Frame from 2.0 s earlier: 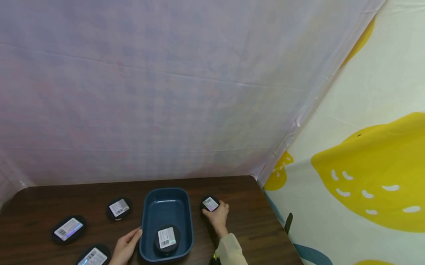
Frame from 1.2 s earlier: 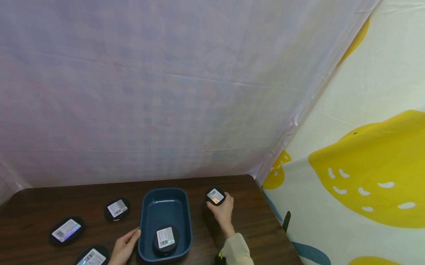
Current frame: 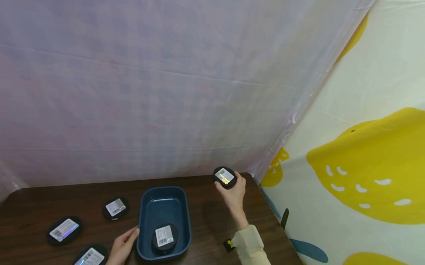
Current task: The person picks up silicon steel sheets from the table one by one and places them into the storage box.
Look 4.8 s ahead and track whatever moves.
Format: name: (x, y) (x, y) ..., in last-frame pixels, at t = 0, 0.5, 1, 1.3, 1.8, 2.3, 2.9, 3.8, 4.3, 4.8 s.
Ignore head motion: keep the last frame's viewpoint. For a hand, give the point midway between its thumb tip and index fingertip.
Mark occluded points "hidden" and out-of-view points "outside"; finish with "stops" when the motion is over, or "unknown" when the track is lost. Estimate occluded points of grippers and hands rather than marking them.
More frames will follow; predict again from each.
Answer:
round black silicon steel sheet with label: (224, 177) (227, 175) (224, 176) (217, 178) (207, 180) (195, 183) (184, 187) (168, 194) (167, 195) (166, 201)
right hand: (224, 177) (226, 175) (223, 176) (216, 178) (206, 180) (195, 183) (183, 187) (168, 194) (166, 195) (166, 201)

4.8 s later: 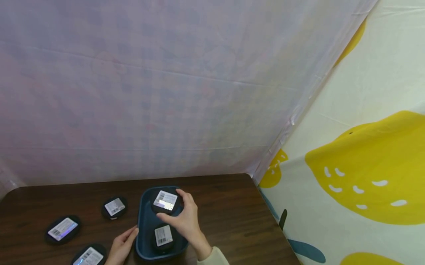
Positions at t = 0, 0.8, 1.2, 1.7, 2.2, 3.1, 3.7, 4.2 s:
round black silicon steel sheet with label: (166, 201) (168, 212) (167, 216) (167, 220) (165, 224) (164, 228) (164, 230) (164, 232)
right hand: (166, 201) (168, 211) (167, 215) (167, 219) (166, 223) (164, 227) (163, 229) (164, 231)

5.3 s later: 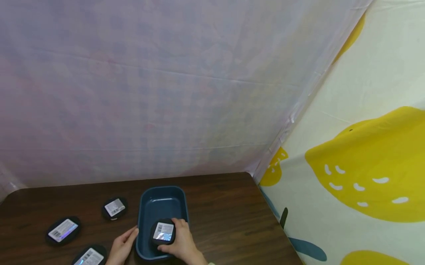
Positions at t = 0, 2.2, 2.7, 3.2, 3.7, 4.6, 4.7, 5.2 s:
round black silicon steel sheet with label: (90, 258) (90, 258) (88, 255) (87, 252) (86, 227) (80, 177) (83, 177) (111, 178)
right hand: (163, 232) (185, 212) stops

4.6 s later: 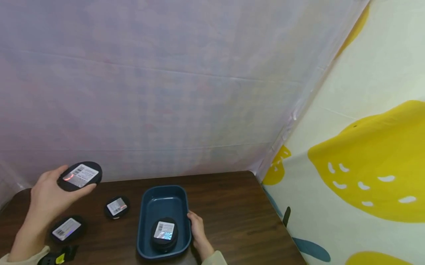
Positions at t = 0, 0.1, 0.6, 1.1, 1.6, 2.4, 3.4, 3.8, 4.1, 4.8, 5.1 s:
round black silicon steel sheet with label: (80, 176) (83, 176) (111, 177) (141, 173) (158, 172) (163, 184) (165, 198) (164, 201) (164, 203) (164, 206) (164, 206)
left hand: (80, 176) (82, 176) (110, 177) (140, 174) (157, 172) (162, 184) (163, 198) (163, 203) (163, 205) (164, 208) (164, 209)

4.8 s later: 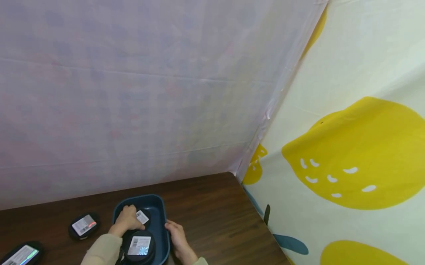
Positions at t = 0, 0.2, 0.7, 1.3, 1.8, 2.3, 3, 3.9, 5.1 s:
round black silicon steel sheet with label: (84, 226) (84, 226) (84, 226) (84, 226) (84, 226) (84, 226) (84, 226) (84, 226) (78, 209)
left hand: (139, 220) (140, 221) (139, 222) (136, 209) (106, 206) (77, 218) (74, 226) (80, 229) (77, 209)

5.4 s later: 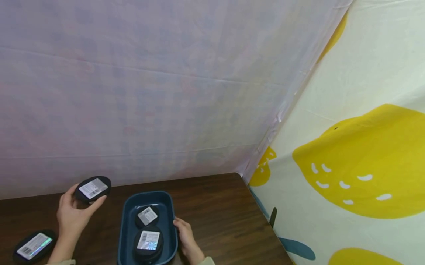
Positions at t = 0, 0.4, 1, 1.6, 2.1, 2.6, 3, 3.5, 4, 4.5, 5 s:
round black silicon steel sheet with label: (93, 189) (94, 179) (96, 166) (96, 158) (111, 158) (131, 160) (142, 165) (146, 170) (145, 180) (144, 192) (146, 200)
left hand: (92, 191) (92, 182) (95, 166) (93, 158) (109, 159) (128, 161) (139, 167) (143, 171) (142, 181) (141, 193) (142, 201)

